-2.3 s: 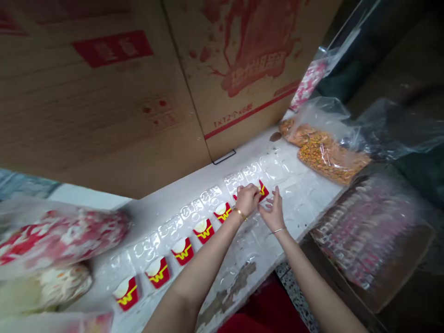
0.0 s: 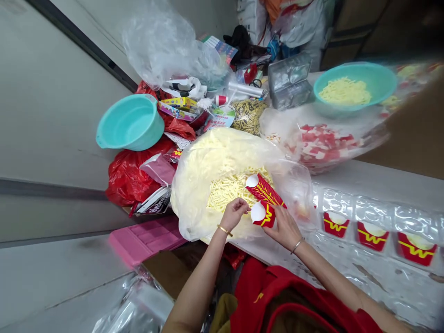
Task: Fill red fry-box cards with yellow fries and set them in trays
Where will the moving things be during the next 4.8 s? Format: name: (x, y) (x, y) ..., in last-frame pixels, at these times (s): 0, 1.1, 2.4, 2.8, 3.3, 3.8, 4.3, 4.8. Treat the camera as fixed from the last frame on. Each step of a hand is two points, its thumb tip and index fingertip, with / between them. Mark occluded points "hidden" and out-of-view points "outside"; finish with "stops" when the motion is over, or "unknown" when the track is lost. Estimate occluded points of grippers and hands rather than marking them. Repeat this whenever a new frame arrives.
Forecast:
red fry box with yellow W: (263, 215) (266, 226) (262, 220) (264, 219) (251, 208) (258, 209) (264, 210) (272, 214)
left hand: (253, 207)/(250, 209) (231, 207)/(230, 208) (248, 213)/(250, 211) (238, 209)/(237, 209) (243, 202)/(240, 205) (255, 212)/(256, 214) (256, 210)/(259, 210) (246, 209)/(244, 210)
right hand: (264, 224)/(268, 204) (261, 237)/(267, 213) (262, 228)/(264, 209) (261, 227)/(267, 206) (249, 217)/(252, 197) (257, 218)/(257, 199) (261, 219)/(265, 200) (267, 223)/(275, 203)

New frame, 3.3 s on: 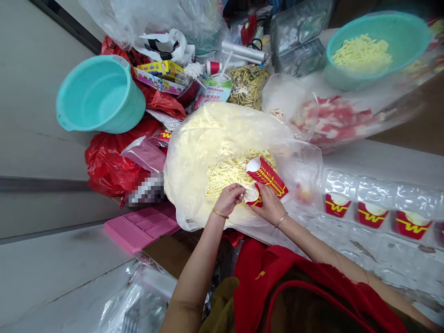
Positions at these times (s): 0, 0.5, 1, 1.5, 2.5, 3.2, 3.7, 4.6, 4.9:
red fry box with yellow W: (253, 195) (261, 196) (267, 197) (275, 200) (263, 200) (327, 213) outside outside outside
left hand: (245, 190)/(242, 193) (258, 199)/(259, 201) (259, 197)/(262, 196) (247, 195)/(245, 196) (263, 200)/(261, 207) (330, 232)/(340, 221) outside outside outside
right hand: (251, 204)/(255, 183) (260, 204)/(260, 186) (264, 206)/(268, 186) (270, 209)/(279, 188) (261, 208)/(259, 190) (320, 221)/(331, 202) outside outside outside

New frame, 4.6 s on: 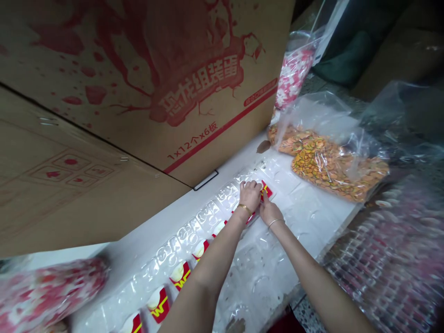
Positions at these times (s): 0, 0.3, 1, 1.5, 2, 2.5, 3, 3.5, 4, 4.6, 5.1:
left hand: (260, 193)/(263, 190) (249, 229)/(249, 215) (246, 226)/(249, 216) outside/(200, 319) outside outside outside outside outside outside outside
right hand: (262, 204)/(263, 192) (254, 206)/(256, 193) (257, 195)/(258, 189) unknown

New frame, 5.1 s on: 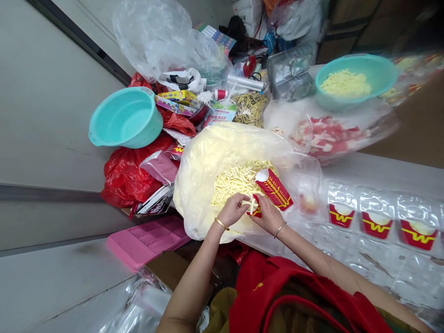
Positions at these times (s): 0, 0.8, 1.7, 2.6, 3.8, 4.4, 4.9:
left hand: (250, 205)/(251, 201) (244, 196)/(245, 194) (235, 194)/(237, 190) (256, 203)/(257, 197) (252, 201)/(256, 197) (237, 171)/(233, 173) (232, 185)/(227, 190)
right hand: (252, 214)/(254, 195) (254, 217)/(257, 197) (256, 216)/(261, 197) (253, 217)/(258, 196) (254, 210)/(258, 192) (257, 209)/(264, 190) (253, 209)/(259, 189)

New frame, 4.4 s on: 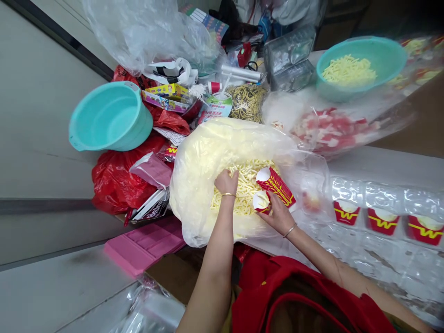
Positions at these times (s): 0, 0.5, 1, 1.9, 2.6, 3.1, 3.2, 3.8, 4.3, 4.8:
red fry box with yellow W: (262, 202) (258, 201) (255, 198) (297, 214) outside outside outside outside outside hidden
left hand: (236, 171)/(231, 174) (231, 188)/(227, 193) (245, 205)/(238, 208) (303, 222)/(301, 215) outside outside outside outside outside (317, 193)/(309, 190)
right hand: (259, 211)/(265, 191) (255, 211)/(261, 190) (255, 204)/(256, 184) (291, 222)/(296, 201) outside outside outside outside outside outside

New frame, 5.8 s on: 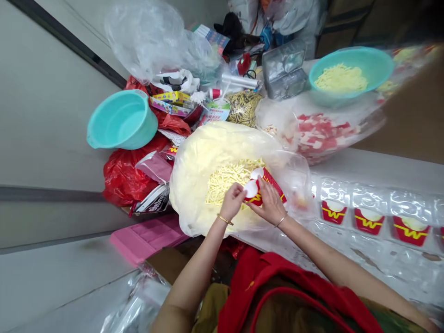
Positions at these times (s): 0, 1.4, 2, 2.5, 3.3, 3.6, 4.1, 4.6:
red fry box with yellow W: (253, 192) (254, 207) (255, 204) (248, 203) (250, 205) (249, 203) (244, 201) (249, 201)
left hand: (244, 190)/(241, 192) (250, 203)/(250, 203) (229, 191)/(228, 187) (230, 192)/(227, 197) (232, 195)/(231, 194) (225, 192)/(222, 196) (240, 198)/(238, 199) (246, 202)/(247, 205)
right hand: (250, 202)/(261, 177) (254, 216)/(252, 197) (253, 213)/(257, 193) (246, 211)/(249, 192) (250, 213)/(251, 194) (248, 212)/(250, 192) (243, 210)/(243, 190) (249, 211)/(247, 192)

